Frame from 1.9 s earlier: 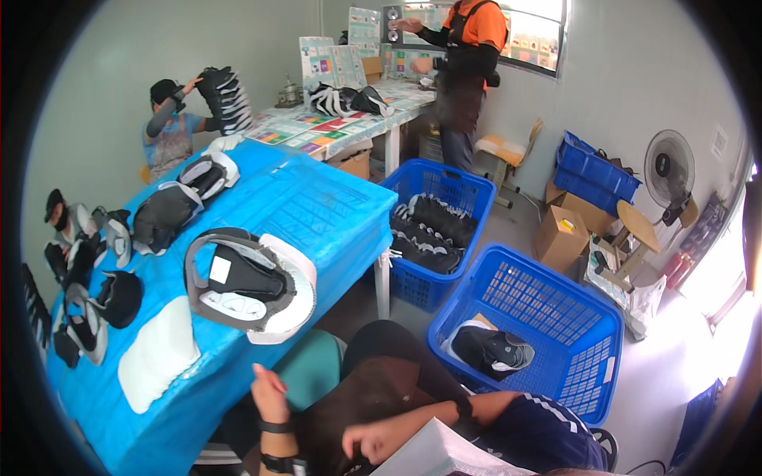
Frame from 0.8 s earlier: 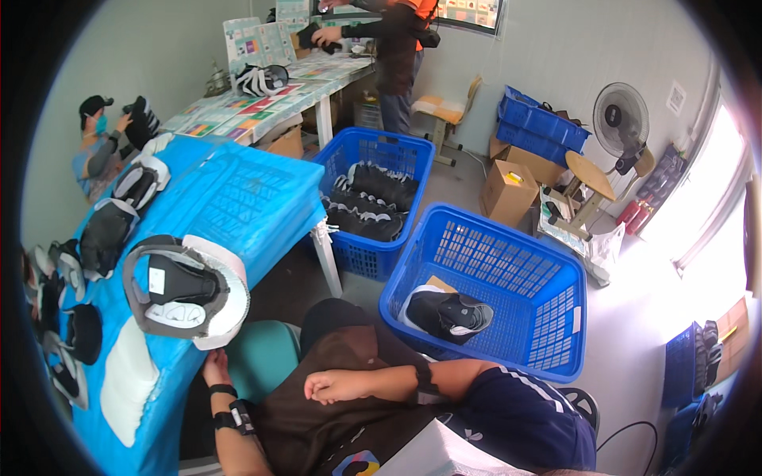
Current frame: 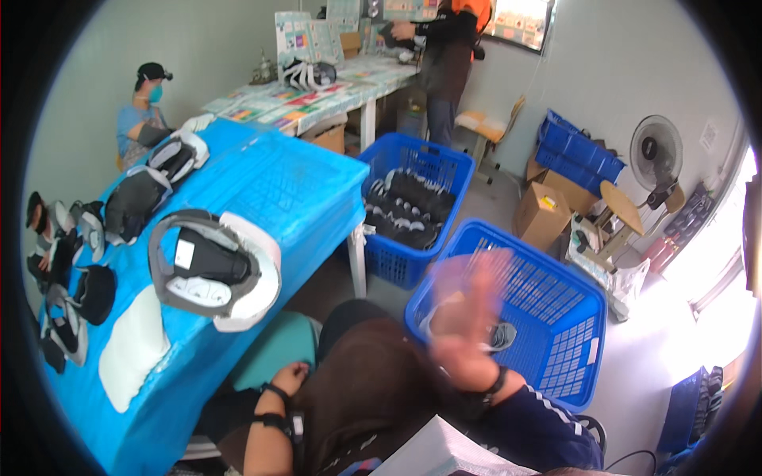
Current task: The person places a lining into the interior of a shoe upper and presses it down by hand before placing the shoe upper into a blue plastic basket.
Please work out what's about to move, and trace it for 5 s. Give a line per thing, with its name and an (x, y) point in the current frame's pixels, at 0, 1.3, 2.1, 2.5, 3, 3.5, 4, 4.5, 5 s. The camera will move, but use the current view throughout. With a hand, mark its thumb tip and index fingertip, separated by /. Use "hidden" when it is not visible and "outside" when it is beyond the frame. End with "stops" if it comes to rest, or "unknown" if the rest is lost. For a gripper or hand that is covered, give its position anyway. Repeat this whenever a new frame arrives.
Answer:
stack of black shoe uppers with pale lining: (486, 333) (486, 333) (476, 326) (476, 327) (479, 332) (476, 335) (462, 332) (455, 331) (468, 329)
left hand: (308, 368)/(309, 365) (288, 333)/(276, 306) (197, 367)/(194, 363) (182, 361)/(180, 348) (181, 359)/(182, 343) (320, 334)/(324, 321) (367, 319)/(376, 310) (364, 317)/(370, 313) (334, 334)/(341, 331)
right hand: (454, 346)/(501, 301) (401, 306)/(384, 291) (443, 340)/(441, 336) (442, 339)/(444, 339) (437, 332)/(436, 334) (422, 335)/(425, 334) (476, 349)/(479, 316) (466, 319)/(470, 314) (502, 331)/(502, 319)

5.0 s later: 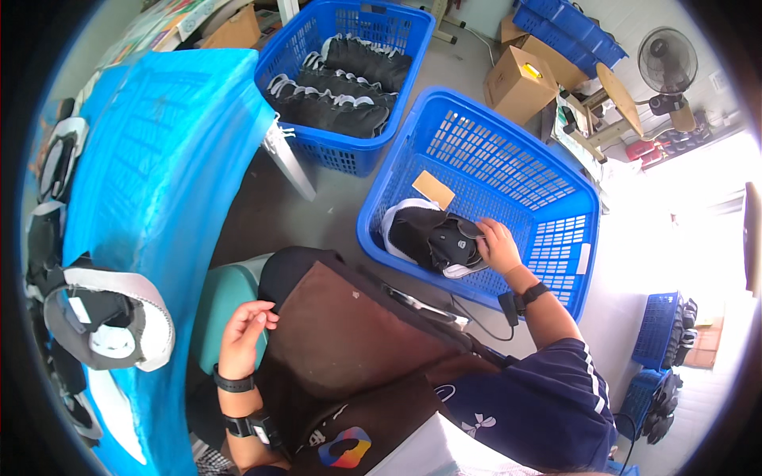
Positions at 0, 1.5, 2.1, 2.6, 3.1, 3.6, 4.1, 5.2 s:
stack of black shoe uppers with pale lining: (435, 238) (424, 262) (424, 262) (424, 262) (424, 262) (424, 262) (424, 262) (443, 237)
left hand: (262, 315)/(269, 305) (280, 318)/(286, 305) (224, 341)/(249, 350) (202, 403)/(230, 414) (201, 416)/(229, 428) unknown

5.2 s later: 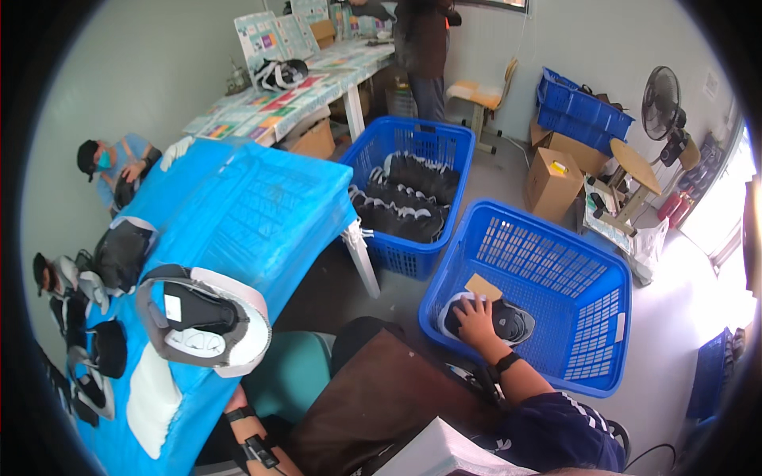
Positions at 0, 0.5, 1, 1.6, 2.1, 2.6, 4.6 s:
stack of black shoe uppers with pale lining: (487, 320) (488, 323) (490, 325) (496, 323) (501, 326) (504, 325) (496, 321)
left hand: (212, 374)/(208, 357) (207, 381)/(208, 370) (203, 385)/(204, 374) (206, 392)/(206, 381) (208, 391)/(207, 381) (205, 388)/(204, 377) (208, 382)/(208, 371)
right hand: (460, 325)/(456, 308) (460, 332)/(449, 322) (459, 334)/(449, 326) (467, 336)/(463, 332) (476, 338)/(472, 333) (470, 339)/(468, 327) (467, 331)/(459, 320)

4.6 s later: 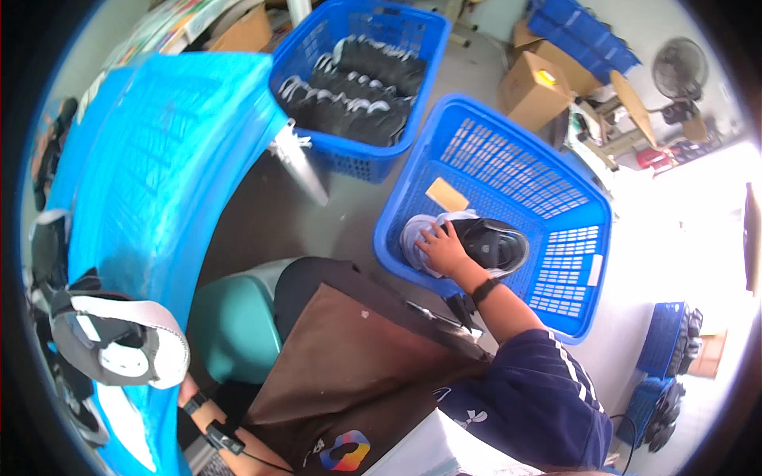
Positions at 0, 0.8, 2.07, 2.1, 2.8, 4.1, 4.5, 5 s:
stack of black shoe uppers with pale lining: (469, 245) (463, 228) (440, 238) (431, 237) (435, 235) (539, 345) stops
left hand: (161, 358)/(158, 343) (251, 370)/(257, 373) (245, 352)/(250, 338) (240, 357)/(245, 344) (246, 358)/(250, 345) (269, 362)/(265, 358) (270, 342)/(263, 326) (274, 338)/(264, 320)
right hand: (434, 253)/(425, 239) (523, 233)/(524, 230) (473, 236)/(478, 223) (460, 235)/(468, 219) (436, 241)/(446, 218) (670, 346)/(649, 361) (435, 453)/(434, 442) outside

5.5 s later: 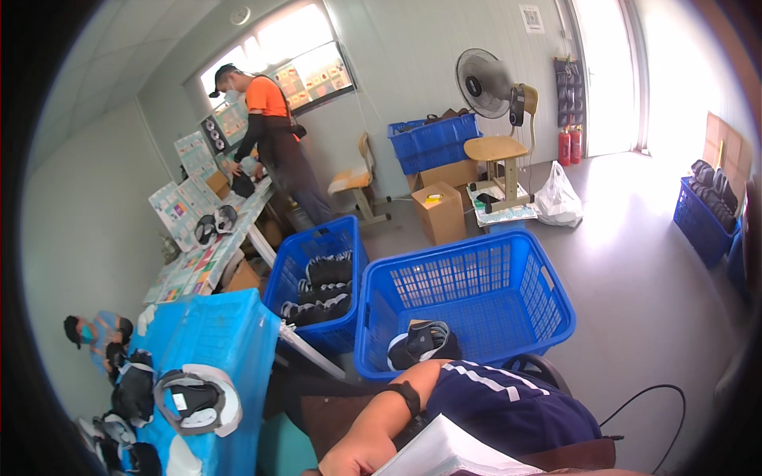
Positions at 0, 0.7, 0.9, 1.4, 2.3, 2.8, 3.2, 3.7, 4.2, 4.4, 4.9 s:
stack of black shoe uppers with pale lining: (423, 345) (423, 345) (423, 345) (423, 345) (423, 345) (423, 345) (423, 345) (423, 345) (423, 345) (399, 352) (409, 346)
left hand: (319, 458)/(310, 448) (292, 458)/(278, 446) (272, 462)/(237, 431) outside/(283, 469) outside/(269, 462) (247, 471)/(251, 462) (315, 433)/(326, 440) (287, 448)/(296, 461) (245, 455)/(244, 451) (238, 468)/(236, 465) outside/(218, 471)
right hand: outside (303, 373)/(281, 367) (316, 345)/(291, 333) (340, 344)/(308, 393) (324, 331)/(271, 376) (373, 403)/(362, 432) (325, 467)/(327, 464) (341, 416)/(370, 413) (365, 361)/(365, 349) (389, 365)/(391, 364) (405, 365)/(406, 366)

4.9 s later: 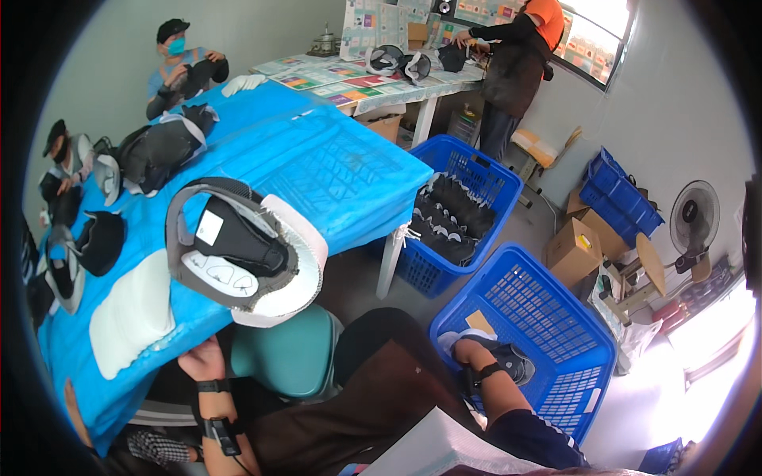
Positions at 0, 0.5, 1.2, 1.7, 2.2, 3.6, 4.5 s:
stack of black shoe uppers with pale lining: (495, 357) (490, 357) (477, 363) (483, 359) (486, 368) (500, 383) (503, 391)
left hand: (176, 333)/(180, 314) (272, 349)/(276, 328) (462, 306)/(454, 291) (414, 332)/(410, 309) (407, 342)/(395, 311) (407, 341)/(400, 327) (409, 345)/(401, 321)
right hand: (456, 354)/(453, 353) (445, 353)/(445, 343) (430, 352)/(434, 341) (458, 335)/(441, 343) (445, 368)/(439, 347) (443, 378)/(447, 368) (474, 394)/(465, 386)

